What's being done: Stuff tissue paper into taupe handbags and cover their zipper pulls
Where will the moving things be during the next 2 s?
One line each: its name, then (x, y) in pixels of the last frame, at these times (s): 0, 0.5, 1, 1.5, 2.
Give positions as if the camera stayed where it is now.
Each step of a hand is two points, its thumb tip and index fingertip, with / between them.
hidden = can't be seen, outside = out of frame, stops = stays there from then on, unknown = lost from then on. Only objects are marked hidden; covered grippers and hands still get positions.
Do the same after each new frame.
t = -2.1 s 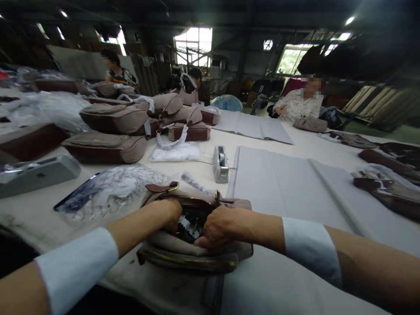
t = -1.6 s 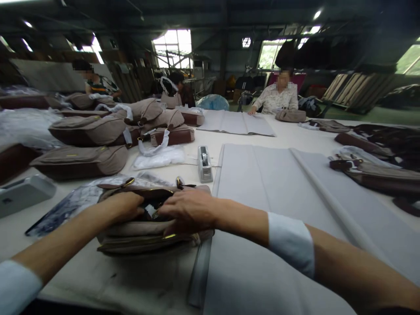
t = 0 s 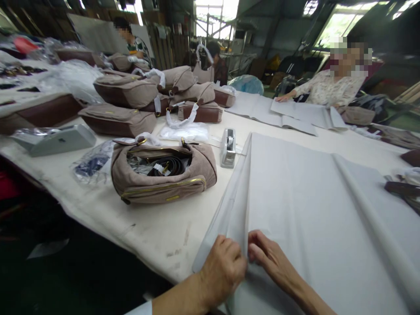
large white tissue paper sheet: (315, 223) (308, 239) (290, 222) (327, 240) (336, 240)
left hand: (244, 263)/(243, 269) (248, 217)/(244, 213) (260, 204)/(259, 211) (306, 242)/(307, 235) (311, 254)/(314, 244)
right hand: (249, 246)/(248, 250) (238, 245)/(232, 244) (390, 242)/(396, 253) (409, 254)/outside (384, 240)/outside

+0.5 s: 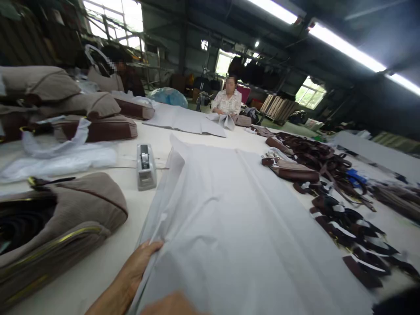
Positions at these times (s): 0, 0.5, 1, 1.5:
large white tissue paper sheet: (223, 227) (217, 217) (241, 216) (244, 213)
left hand: (167, 241)/(166, 237) (176, 220)/(180, 227) (218, 233)/(220, 226) (222, 243)/(225, 230)
right hand: (150, 290)/(144, 294) (263, 200)/(267, 204) (269, 203)/(276, 203) (258, 201)/(272, 194)

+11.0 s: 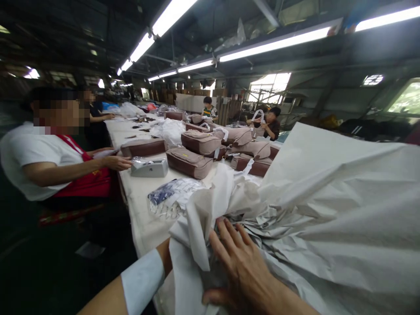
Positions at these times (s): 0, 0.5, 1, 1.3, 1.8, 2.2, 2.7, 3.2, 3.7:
taupe handbag with gold zipper: hidden (254, 295) (253, 298) (237, 270) (230, 263) (225, 274) (224, 296) outside outside
large white tissue paper sheet: (302, 223) (312, 222) (326, 227) (334, 228) (333, 235) (315, 237) (305, 238) (296, 238) (330, 252)
right hand: (211, 275)/(211, 229) (217, 231)/(213, 231) (232, 243)/(222, 225) (229, 241)/(221, 223) (212, 219)/(213, 219) (223, 230)/(229, 207) unknown

